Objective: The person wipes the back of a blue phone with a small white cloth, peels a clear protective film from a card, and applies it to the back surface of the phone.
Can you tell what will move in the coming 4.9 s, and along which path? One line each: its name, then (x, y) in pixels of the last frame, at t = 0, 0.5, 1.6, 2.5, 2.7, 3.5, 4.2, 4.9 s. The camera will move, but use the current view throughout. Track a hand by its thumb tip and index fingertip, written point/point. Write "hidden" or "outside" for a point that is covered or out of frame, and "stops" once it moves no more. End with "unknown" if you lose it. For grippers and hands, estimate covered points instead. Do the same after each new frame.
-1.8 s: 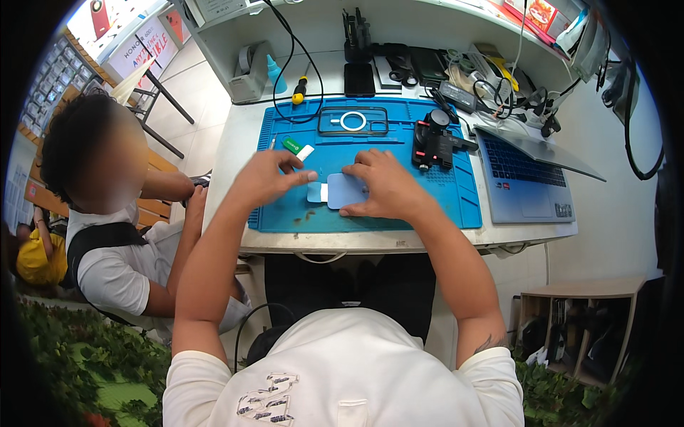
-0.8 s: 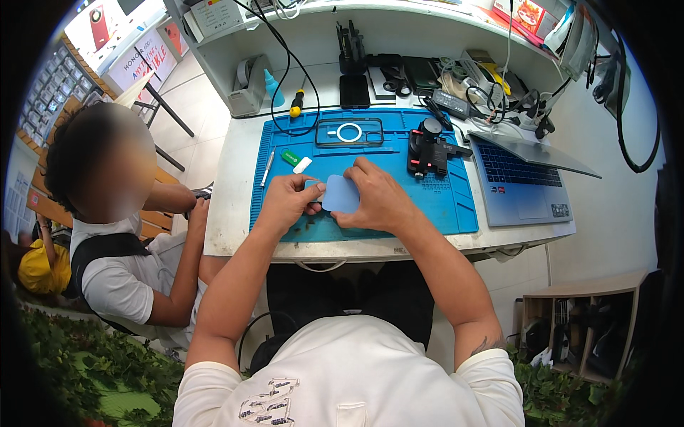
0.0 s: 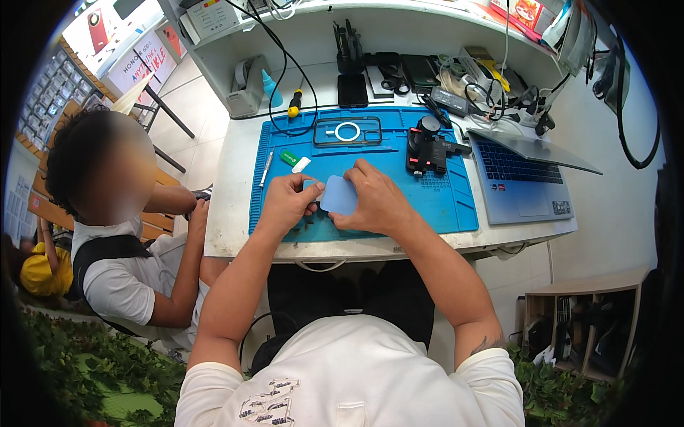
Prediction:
left hand: (325, 185)/(321, 187) (325, 187)/(322, 189) (317, 181)/(316, 185) (316, 184)/(308, 176) (317, 188)/(310, 182) (318, 191)/(312, 178) (319, 188)/(311, 179) (323, 183)/(314, 185)
right hand: (338, 216)/(349, 182) (339, 216)/(348, 180) (340, 210)/(349, 174) (344, 213)/(353, 180) (343, 214)/(353, 179) (339, 214)/(327, 196) (339, 215)/(328, 197) (341, 214)/(339, 165)

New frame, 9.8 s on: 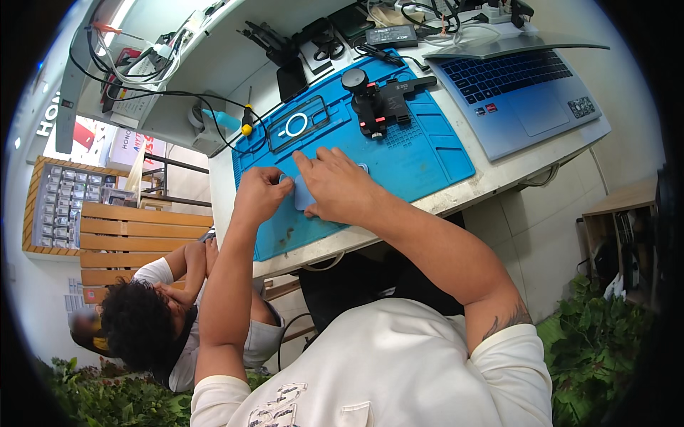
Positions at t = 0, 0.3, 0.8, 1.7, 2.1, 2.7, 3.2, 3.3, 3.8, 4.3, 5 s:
right hand: (312, 212)/(301, 156) (312, 212)/(301, 155) (313, 212)/(301, 154) (315, 212)/(305, 156) (316, 214)/(302, 157) (318, 214)/(302, 160) (318, 209)/(309, 174) (318, 210)/(309, 173) (318, 210)/(307, 171) (319, 213)/(304, 165) (328, 210)/(308, 161)

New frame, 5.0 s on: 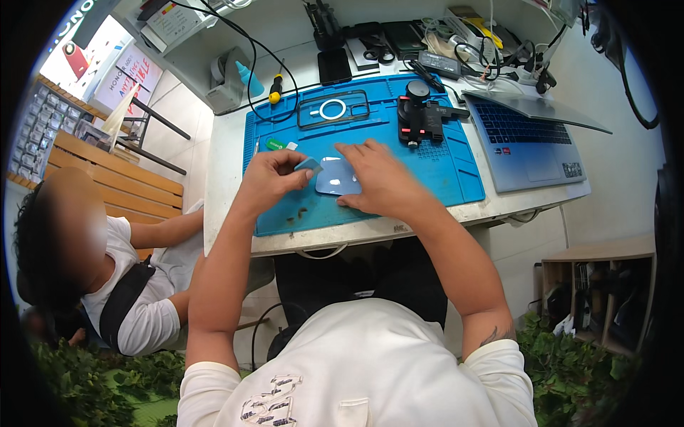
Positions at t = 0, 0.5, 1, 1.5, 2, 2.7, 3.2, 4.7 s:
small blue pry tool with metal blade: (309, 167) (316, 185) (319, 185) (321, 185) (322, 187) stops
left hand: (311, 173)/(307, 168) (316, 193)/(316, 181) (319, 193)/(319, 182) (318, 193)/(320, 181) (318, 195)/(322, 186) stops

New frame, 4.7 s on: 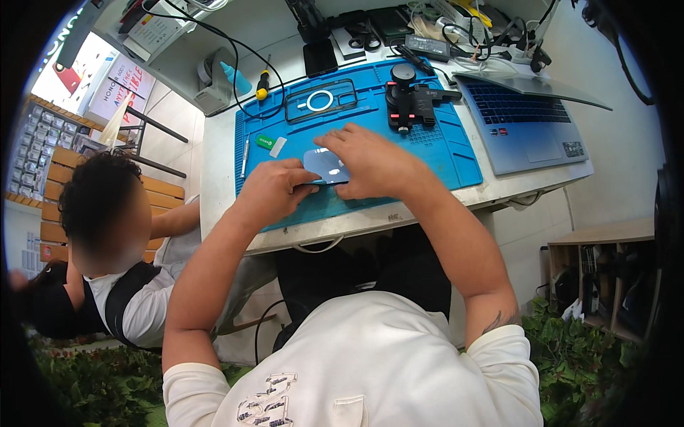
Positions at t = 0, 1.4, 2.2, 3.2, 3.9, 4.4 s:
small blue pry tool with metal blade: (316, 183) (317, 181) (319, 191) (319, 188) (320, 193) (295, 179)
left hand: (310, 191)/(316, 180) (308, 188)/(312, 179) (306, 200)/(314, 188) (307, 194)/(314, 184) (306, 202)/(315, 188) (299, 188)/(296, 172)

